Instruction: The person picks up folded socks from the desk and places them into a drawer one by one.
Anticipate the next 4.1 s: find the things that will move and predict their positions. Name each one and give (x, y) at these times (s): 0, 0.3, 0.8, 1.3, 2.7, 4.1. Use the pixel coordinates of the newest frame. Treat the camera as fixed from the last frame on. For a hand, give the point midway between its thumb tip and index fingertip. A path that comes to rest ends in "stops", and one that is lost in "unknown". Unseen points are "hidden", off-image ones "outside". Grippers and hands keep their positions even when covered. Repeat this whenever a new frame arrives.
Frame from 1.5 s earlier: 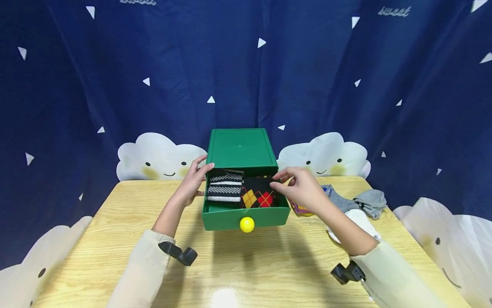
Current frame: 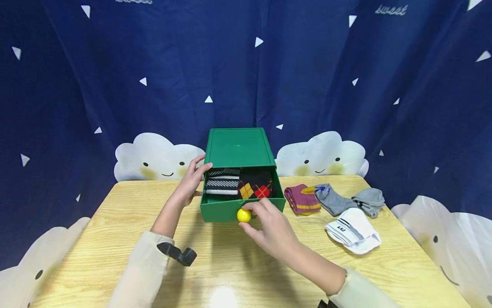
green drawer with yellow knob: (242, 208) (242, 196) (240, 181) (240, 177) stops
green drawer with yellow knob: hidden hidden (237, 198) (237, 198) (240, 206) (242, 234)
right hand: (244, 218) (243, 204) (241, 187) (241, 180) (241, 210) (249, 243)

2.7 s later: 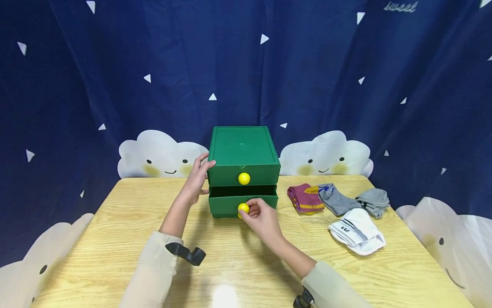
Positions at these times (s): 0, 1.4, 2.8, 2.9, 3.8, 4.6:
green drawer with yellow knob: (243, 205) (245, 233) stops
white socks with black stripes: (357, 232) (357, 232) (357, 232) (357, 232) (355, 229) (355, 216)
right hand: (245, 209) (252, 243) (360, 210) (365, 213) (370, 225) (370, 207)

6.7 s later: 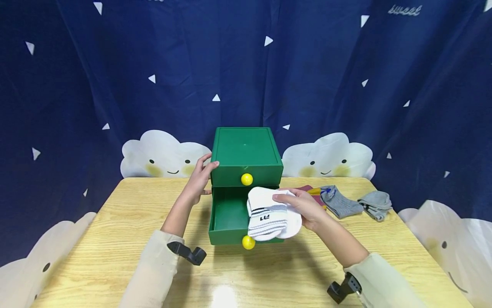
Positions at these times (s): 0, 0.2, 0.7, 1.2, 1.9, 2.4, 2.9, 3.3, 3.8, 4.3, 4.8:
white socks with black stripes: (272, 214) (265, 212) (251, 208) (242, 209) (239, 209) stops
right hand: (276, 195) (269, 195) (257, 193) (248, 195) (247, 201) (246, 196) (245, 194) (250, 198) (267, 190) (312, 182) (330, 201)

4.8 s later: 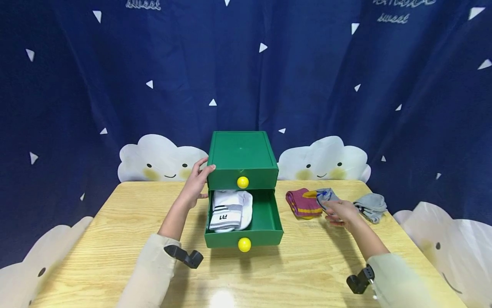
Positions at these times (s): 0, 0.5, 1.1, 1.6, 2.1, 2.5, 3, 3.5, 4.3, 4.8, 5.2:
maroon and yellow socks: (304, 204) (304, 204) (302, 203) (300, 206) (301, 208) (299, 206) (302, 206) (307, 199) (293, 205) (270, 208) (260, 207)
right hand: (326, 203) (315, 210) (309, 213) (308, 212) (307, 214) (307, 204) (314, 199) (321, 193) (307, 195) (284, 198) (273, 197)

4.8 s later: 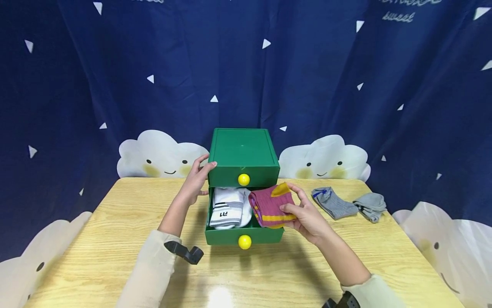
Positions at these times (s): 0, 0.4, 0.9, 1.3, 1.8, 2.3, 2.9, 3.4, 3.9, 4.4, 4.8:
green drawer with yellow knob: (244, 235) (244, 235) (244, 235) (244, 235) (244, 235) (244, 235) (244, 235) (244, 234) (243, 225) (243, 212) (242, 205)
maroon and yellow socks: (272, 206) (261, 206) (258, 202) (258, 202) (255, 207) (253, 207) (261, 197) stops
right hand: (285, 196) (274, 195) (270, 193) (267, 193) (263, 198) (258, 207) (257, 233) (246, 242) (243, 232) (244, 219) (244, 210)

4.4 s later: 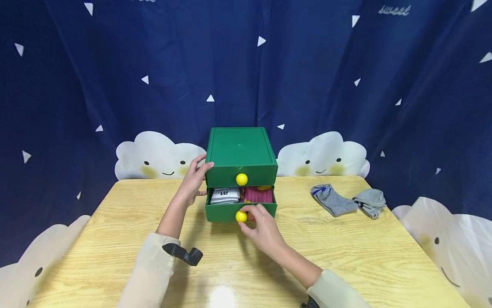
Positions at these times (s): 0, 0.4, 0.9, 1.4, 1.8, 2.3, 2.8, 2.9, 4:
green drawer with yellow knob: (241, 212) (241, 205) (241, 198) stops
green drawer with yellow knob: hidden (239, 213) (239, 213) (239, 213) (239, 213) (240, 212) (239, 217) (240, 220) (242, 242)
right hand: (242, 219) (242, 210) (242, 203) (243, 199) (248, 211) (242, 214) (241, 221) (241, 225) (243, 260)

